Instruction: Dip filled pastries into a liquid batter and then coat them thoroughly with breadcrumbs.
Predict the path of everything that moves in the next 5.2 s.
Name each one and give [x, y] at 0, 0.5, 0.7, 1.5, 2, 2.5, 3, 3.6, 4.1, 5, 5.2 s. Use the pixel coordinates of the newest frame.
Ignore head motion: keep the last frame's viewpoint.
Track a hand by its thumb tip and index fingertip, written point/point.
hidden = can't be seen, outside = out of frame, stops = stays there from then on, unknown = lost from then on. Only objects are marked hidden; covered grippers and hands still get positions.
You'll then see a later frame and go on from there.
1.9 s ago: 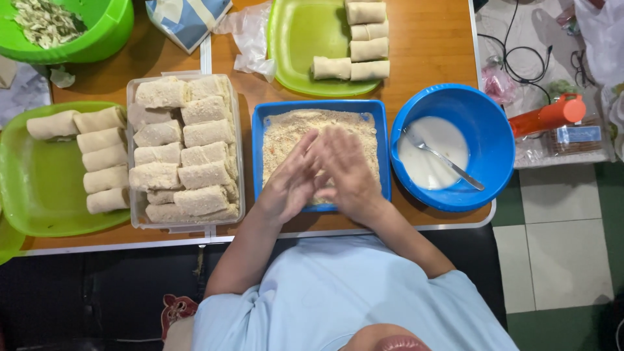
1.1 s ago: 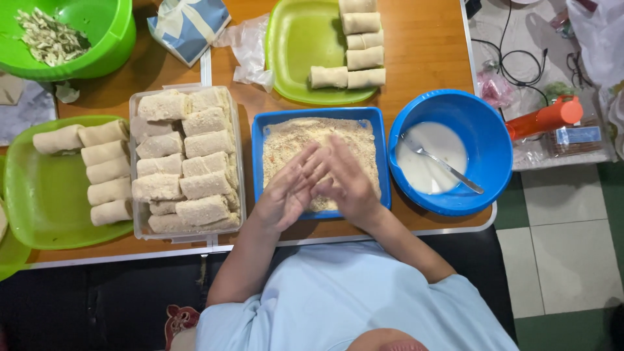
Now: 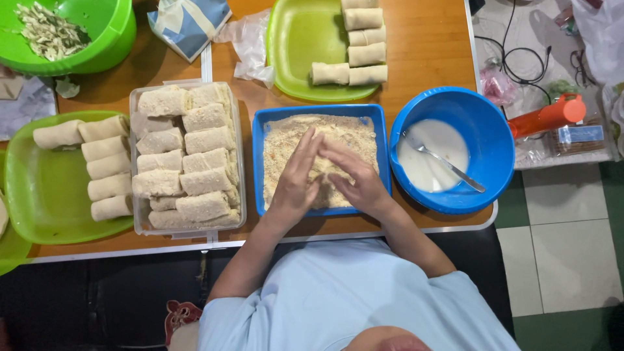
left hand: [325, 173]/[323, 134] [330, 184]/[339, 157] [321, 173]/[327, 162] [331, 183]/[334, 163] [321, 173]/[326, 166] [322, 170]/[327, 151] [325, 168]/[324, 147] [322, 165]/[325, 153] [327, 175]/[326, 166] [312, 177]/[325, 163] [322, 181]/[334, 164]
right hand: [329, 172]/[322, 154] [326, 189]/[326, 183] [339, 176]/[337, 170] [329, 172]/[328, 160] [333, 171]/[339, 168] [344, 167]/[340, 161] [339, 164]/[338, 155] [346, 160]/[333, 154] [338, 163]/[336, 154] [324, 174]/[317, 153] [328, 171]/[323, 160]

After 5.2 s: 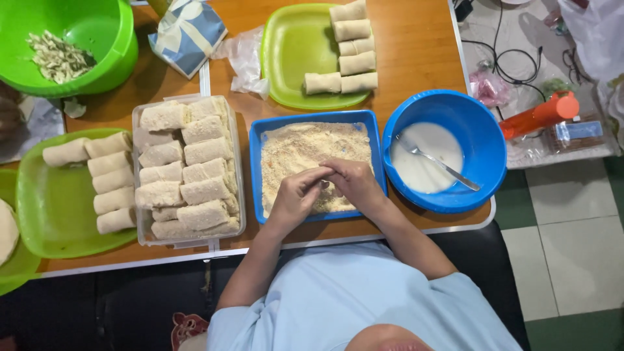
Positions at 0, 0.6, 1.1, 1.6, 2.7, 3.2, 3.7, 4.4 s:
metal fork: [440, 164] [440, 164] [440, 164] [440, 164] [440, 164] [440, 164] [440, 164] [445, 152]
left hand: [320, 187]/[331, 169] [312, 169]/[320, 157] [293, 178]/[300, 141] [298, 169]/[308, 143] [314, 176]/[319, 149] [311, 169]/[312, 145] [336, 123]/[334, 105] [322, 70]/[324, 68]
right hand: [326, 176]/[321, 166] [336, 165]/[324, 151] [316, 193]/[316, 154] [317, 183]/[320, 146] [333, 176]/[319, 161] [335, 190]/[326, 178] [425, 167]/[421, 153] [465, 160]/[452, 157]

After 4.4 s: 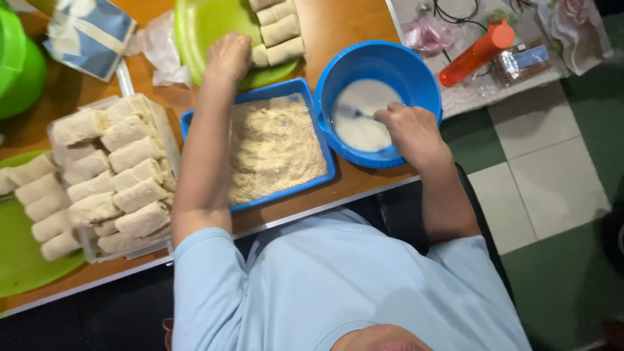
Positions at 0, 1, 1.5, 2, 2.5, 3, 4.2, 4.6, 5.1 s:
metal fork: [374, 118] [380, 140] [383, 133] [401, 117] [403, 111] [396, 117] [413, 106] [410, 122] [388, 135]
uncoated pastry roll: [253, 58] [241, 42] [347, 84] [369, 137] [362, 127] [354, 120] [370, 105] [364, 113] [367, 111]
left hand: [244, 52]/[245, 50] [244, 50]/[233, 28] [349, 78]/[347, 69] [368, 136]/[368, 136] [369, 110]/[368, 110] [345, 139]/[354, 126] [348, 147]/[359, 134] stops
right hand: [393, 123]/[381, 122] [400, 141]/[386, 138] [400, 136]/[388, 134] [420, 128]/[409, 120] [419, 118]/[409, 112] [414, 123]/[406, 120] [434, 115]/[423, 107] [434, 134]/[420, 124] [403, 145]/[394, 137]

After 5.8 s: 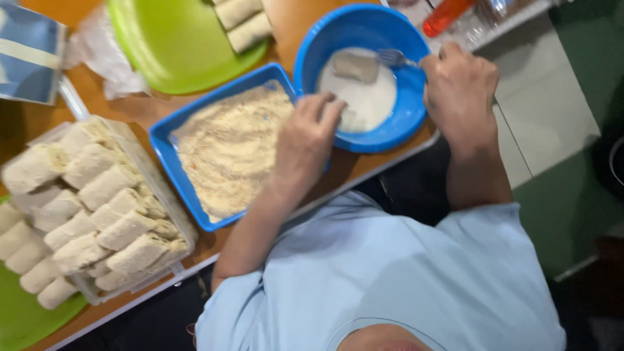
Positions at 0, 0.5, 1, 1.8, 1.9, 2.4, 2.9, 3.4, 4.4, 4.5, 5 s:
metal fork: [416, 64] [408, 94] [396, 76] [421, 65] [423, 65] [411, 72] stops
uncoated pastry roll: [355, 67] [352, 59] [356, 59] [358, 72] [359, 74] [357, 80] [358, 85] [359, 86] [354, 92] [354, 93] [355, 84]
left hand: [333, 123]/[341, 106] [331, 56]/[333, 55] [339, 59]/[343, 56] [345, 71]/[347, 66] [342, 75]/[346, 69] [345, 70]/[347, 73] [348, 76]/[349, 76] [359, 74]/[356, 76] [357, 84]/[355, 84] [357, 86]/[354, 87] [361, 67]/[356, 64]
right hand: [435, 74]/[431, 72] [426, 96]/[423, 95] [409, 83]/[405, 80] [444, 74]/[436, 73] [442, 68]/[434, 68] [433, 72]/[423, 70] [433, 74]/[424, 70] [431, 77]/[424, 75] [431, 82]/[422, 78] [431, 82]/[423, 77] [435, 76]/[427, 75]

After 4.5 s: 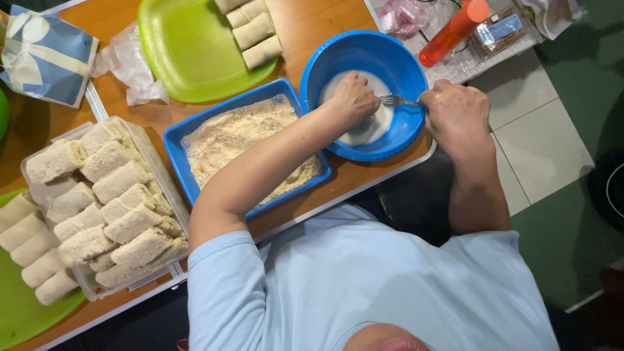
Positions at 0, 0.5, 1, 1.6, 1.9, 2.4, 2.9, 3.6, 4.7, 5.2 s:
metal fork: [413, 103] [415, 100] [414, 98] [410, 99] [408, 101] [409, 105] [410, 107] [388, 117] [382, 121] [387, 125]
uncoated pastry roll: [359, 115] [360, 106] [352, 116] [352, 115] [348, 115] [350, 115] [348, 119] [348, 122] [345, 127] [350, 128]
left hand: [363, 108]/[360, 109] [366, 92]/[362, 89] [357, 103]/[352, 106] [340, 106]/[346, 104] [342, 95]/[349, 98] [348, 95]/[340, 99] [347, 105]/[345, 108] [336, 108]/[338, 106] [336, 114]/[337, 111] [337, 125]/[344, 116]
right hand: [431, 107]/[423, 103] [434, 103]/[427, 101] [434, 101]/[424, 98] [429, 104]/[422, 99] [426, 106]/[419, 100] [425, 107]/[418, 105] [429, 108]/[420, 103] [407, 113]/[397, 110] [393, 123]/[387, 119] [396, 127]/[392, 123]

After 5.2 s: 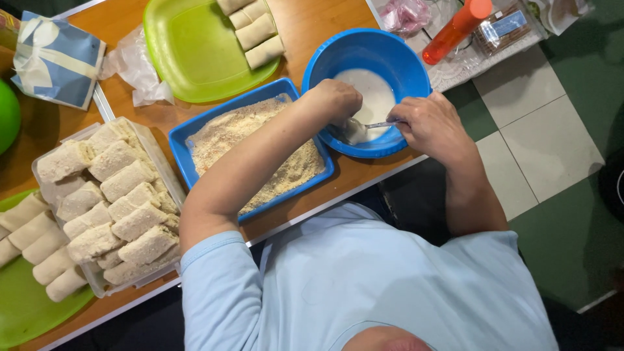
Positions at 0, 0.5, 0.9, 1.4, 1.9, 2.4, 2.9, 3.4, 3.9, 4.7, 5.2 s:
metal fork: [386, 124] [394, 128] [393, 130] [380, 103] [378, 111] [381, 117] [375, 125] [373, 115] [371, 114] [382, 123] [398, 107]
uncoated pastry roll: [350, 128] [358, 129] [359, 131] [356, 126] [362, 114] [361, 105] [362, 107] [358, 91] [351, 85] [351, 94] [357, 90]
left hand: [338, 125]/[345, 116] [349, 138]/[358, 121] [353, 136]/[360, 123] [351, 134]/[359, 120] [357, 125]/[364, 114] [359, 114]/[367, 100] [357, 115]/[367, 98] [352, 102]/[358, 82] [347, 93]/[351, 74] [344, 97]/[352, 79] [358, 92]/[361, 80]
right hand: [395, 125]/[391, 121] [406, 130]/[401, 126] [408, 130]/[403, 127] [398, 105]/[390, 103] [388, 112]/[382, 109] [372, 123]/[373, 98] [363, 131]/[370, 112] [363, 108]/[367, 93] [381, 119]/[382, 106] [399, 124]/[392, 118] [420, 109]/[416, 104]

